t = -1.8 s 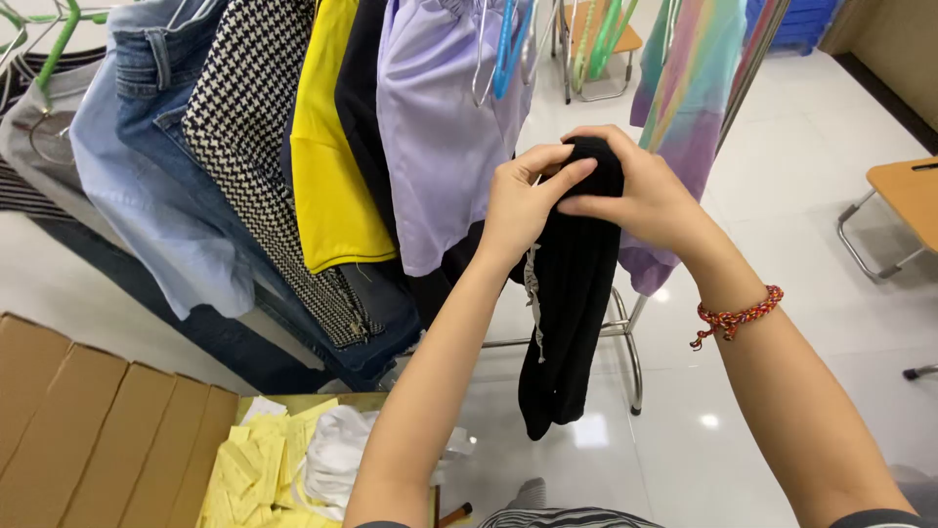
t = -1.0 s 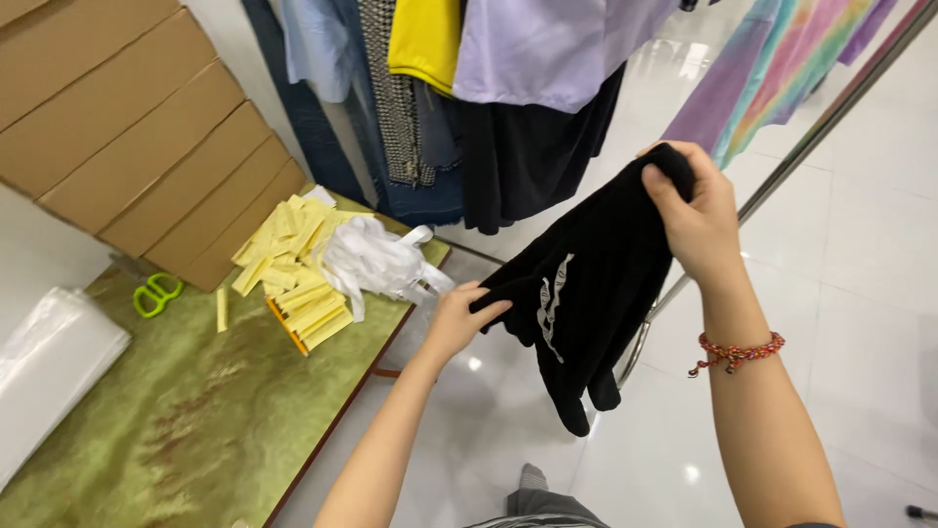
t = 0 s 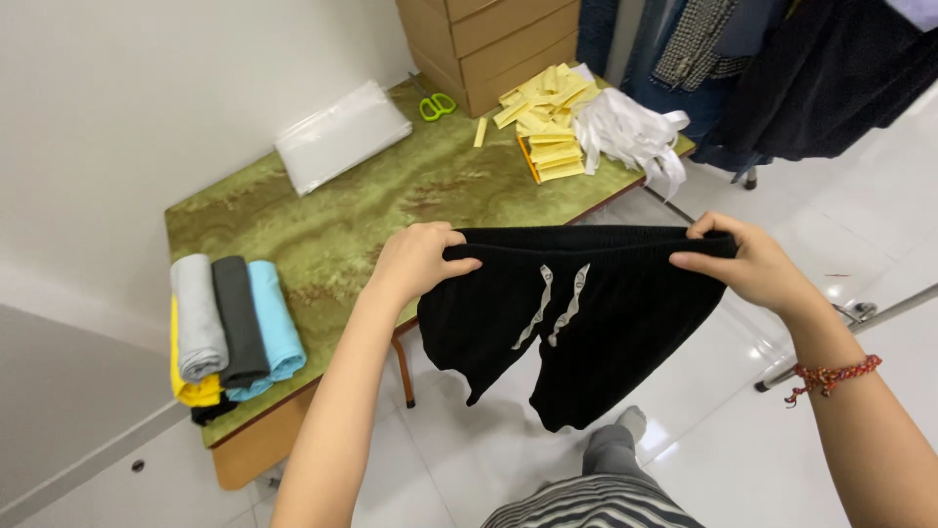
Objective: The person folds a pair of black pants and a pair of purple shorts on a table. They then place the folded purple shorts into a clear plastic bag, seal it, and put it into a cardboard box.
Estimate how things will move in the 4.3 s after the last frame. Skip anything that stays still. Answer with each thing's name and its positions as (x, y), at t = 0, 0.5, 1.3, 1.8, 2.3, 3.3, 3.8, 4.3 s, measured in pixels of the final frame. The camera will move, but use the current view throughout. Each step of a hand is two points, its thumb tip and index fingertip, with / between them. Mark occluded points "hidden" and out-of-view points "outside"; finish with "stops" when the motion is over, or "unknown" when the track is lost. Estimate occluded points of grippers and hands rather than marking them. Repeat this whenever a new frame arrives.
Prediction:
black drawstring pants: (569, 308) (550, 318) (553, 301) (540, 317) (511, 357) (566, 301) (587, 293) (585, 274)
left hand: (478, 263)/(459, 255) (455, 271)/(454, 279) (539, 227)/(560, 235) (520, 278)/(497, 249) (525, 288)/(512, 260) (509, 353)/(506, 343) (536, 360)/(530, 347) (524, 336)/(521, 329)
right hand: (676, 257)/(691, 249) (639, 227)/(637, 226) (551, 256)/(566, 198) (563, 256)/(553, 222) (537, 277)/(535, 256) (616, 218)/(600, 188) (639, 216)/(626, 179) (635, 202)/(625, 168)

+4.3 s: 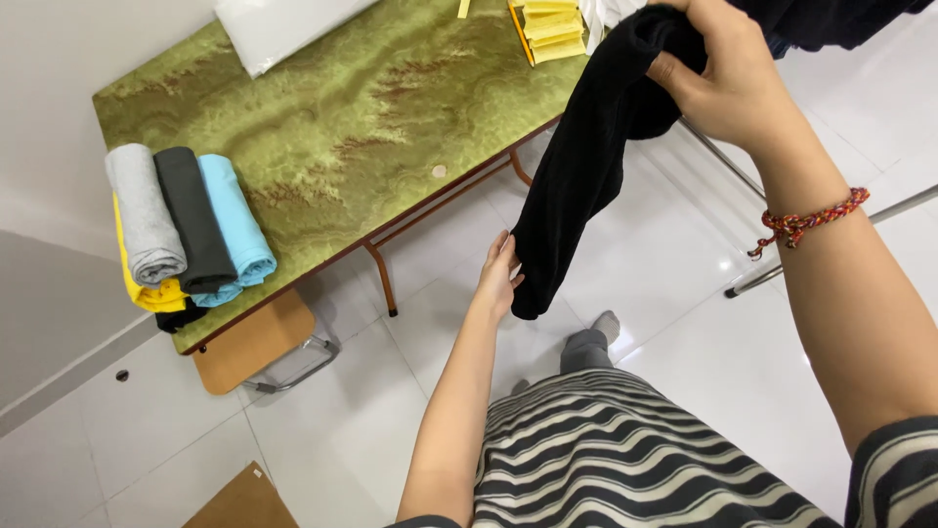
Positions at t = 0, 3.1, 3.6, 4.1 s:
black drawstring pants: (583, 161) (477, 182) (469, 156) (422, 134)
left hand: (511, 236)/(508, 230) (429, 278)/(414, 283) (429, 269)/(432, 267) (368, 217)/(376, 219)

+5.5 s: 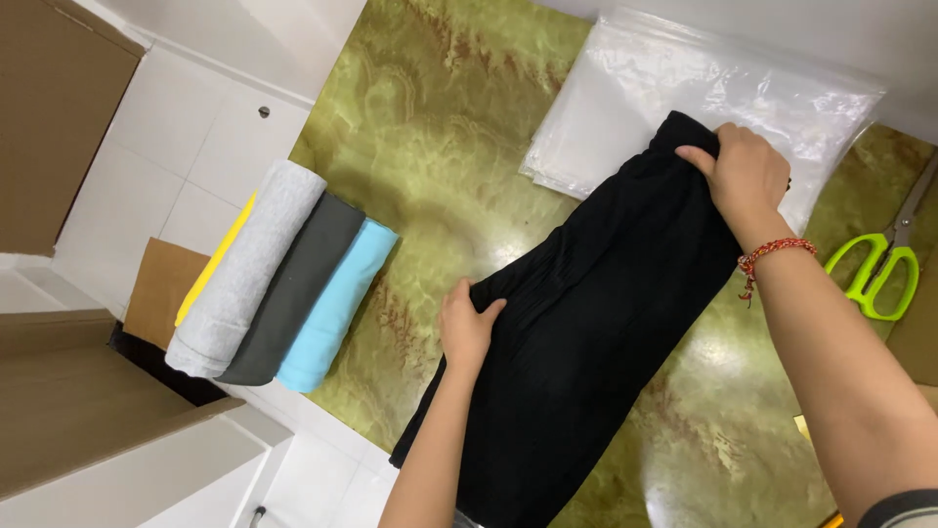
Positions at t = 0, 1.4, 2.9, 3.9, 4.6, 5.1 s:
black drawstring pants: (586, 330) (581, 364) (558, 392) (543, 403) (524, 425) (522, 427)
left hand: (504, 299)/(479, 289) (540, 346)/(538, 327) (552, 273)/(554, 258) (544, 299)/(538, 278) (526, 283)/(516, 286) (494, 342)/(489, 321)
right hand: (679, 144)/(726, 153) (654, 242)/(657, 211) (633, 306)/(631, 294) (637, 355)/(672, 313) (594, 409)/(602, 378) (582, 420)/(631, 373)

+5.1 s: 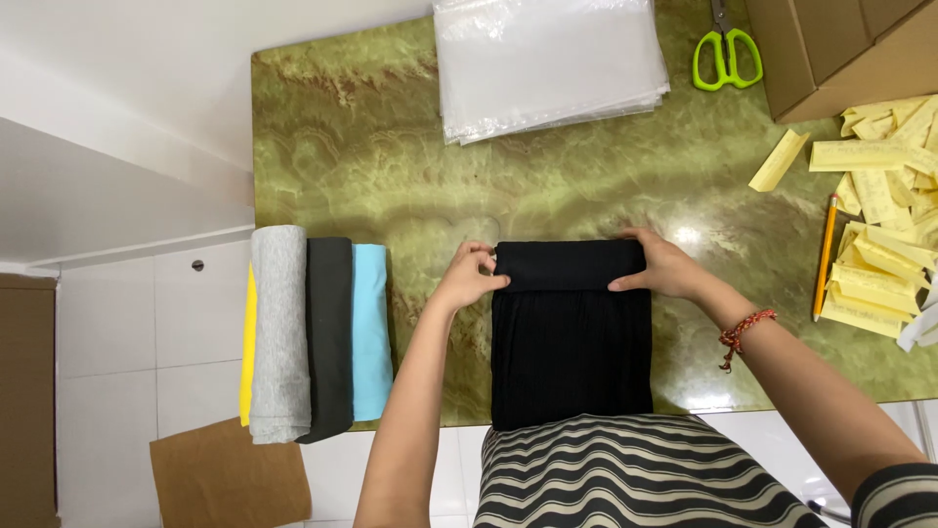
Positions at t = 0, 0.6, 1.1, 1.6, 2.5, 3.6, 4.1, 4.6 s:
black drawstring pants: (572, 330) (572, 335) (578, 324) (576, 326) (584, 342) (578, 359) (575, 328) (579, 324)
left hand: (508, 279)/(494, 270) (523, 293)/(516, 250) (529, 275)/(514, 238) (529, 274)/(518, 240) (527, 299)/(525, 271) (517, 347)/(522, 291) (510, 282)/(521, 234) (542, 294)/(529, 241)
right hand: (610, 289)/(622, 235) (625, 280)/(623, 237) (637, 284)/(634, 295) (632, 312)/(646, 313) (662, 297)/(679, 287) (615, 341)/(617, 294) (615, 276)/(607, 239) (611, 285)/(600, 251)

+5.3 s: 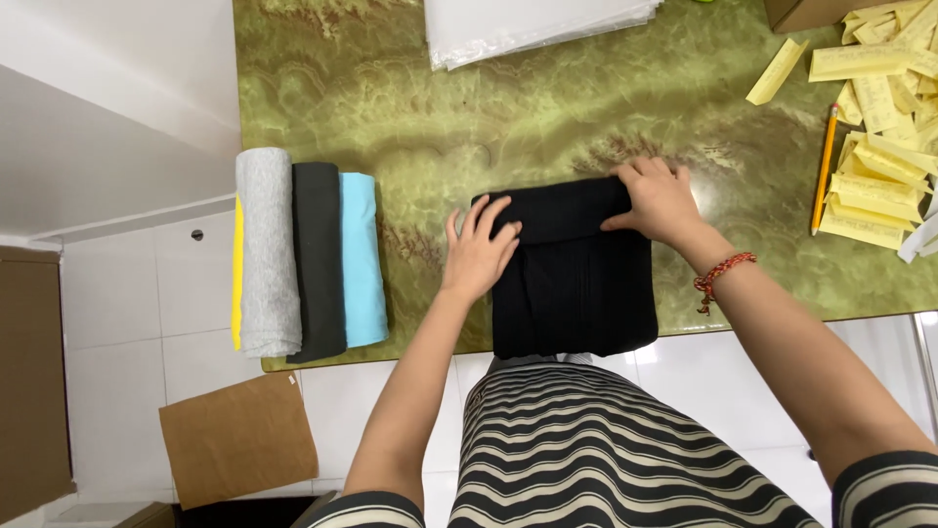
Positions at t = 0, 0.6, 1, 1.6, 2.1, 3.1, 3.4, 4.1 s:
black drawstring pants: (569, 264) (582, 274) (585, 287) (582, 249) (571, 251) (577, 275) (579, 268) (607, 271)
left hand: (516, 240)/(515, 225) (525, 260)/(524, 215) (528, 273)/(531, 250) (520, 220)/(516, 162) (530, 219)/(527, 180) (535, 288)/(535, 275) (548, 248)/(532, 221) (599, 309)/(561, 260)
right hand: (607, 228)/(613, 175) (612, 253)/(611, 219) (608, 267)/(605, 193) (603, 193)/(597, 147) (615, 222)/(608, 176) (599, 251)/(573, 204) (599, 236)/(574, 212) (632, 326)/(616, 299)

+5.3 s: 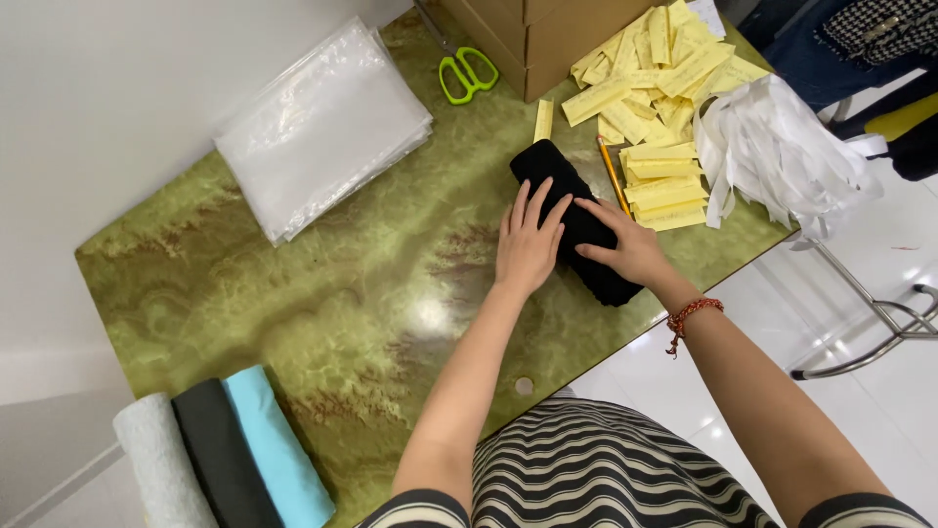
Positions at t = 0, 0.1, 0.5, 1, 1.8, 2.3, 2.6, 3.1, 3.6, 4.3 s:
black drawstring pants: (577, 223) (579, 216) (583, 203) (585, 208) (591, 208) hidden hidden hidden hidden hidden
left hand: (562, 223)/(568, 195) (574, 206)/(582, 180) (591, 190)/(595, 167) (590, 194)/(597, 169) (688, 201)/(707, 162) outside unknown
right hand: (574, 250)/(576, 199) (578, 241)/(580, 192) (594, 218)/(595, 184) (588, 258)/(618, 200) (711, 224)/(782, 179) outside outside unknown

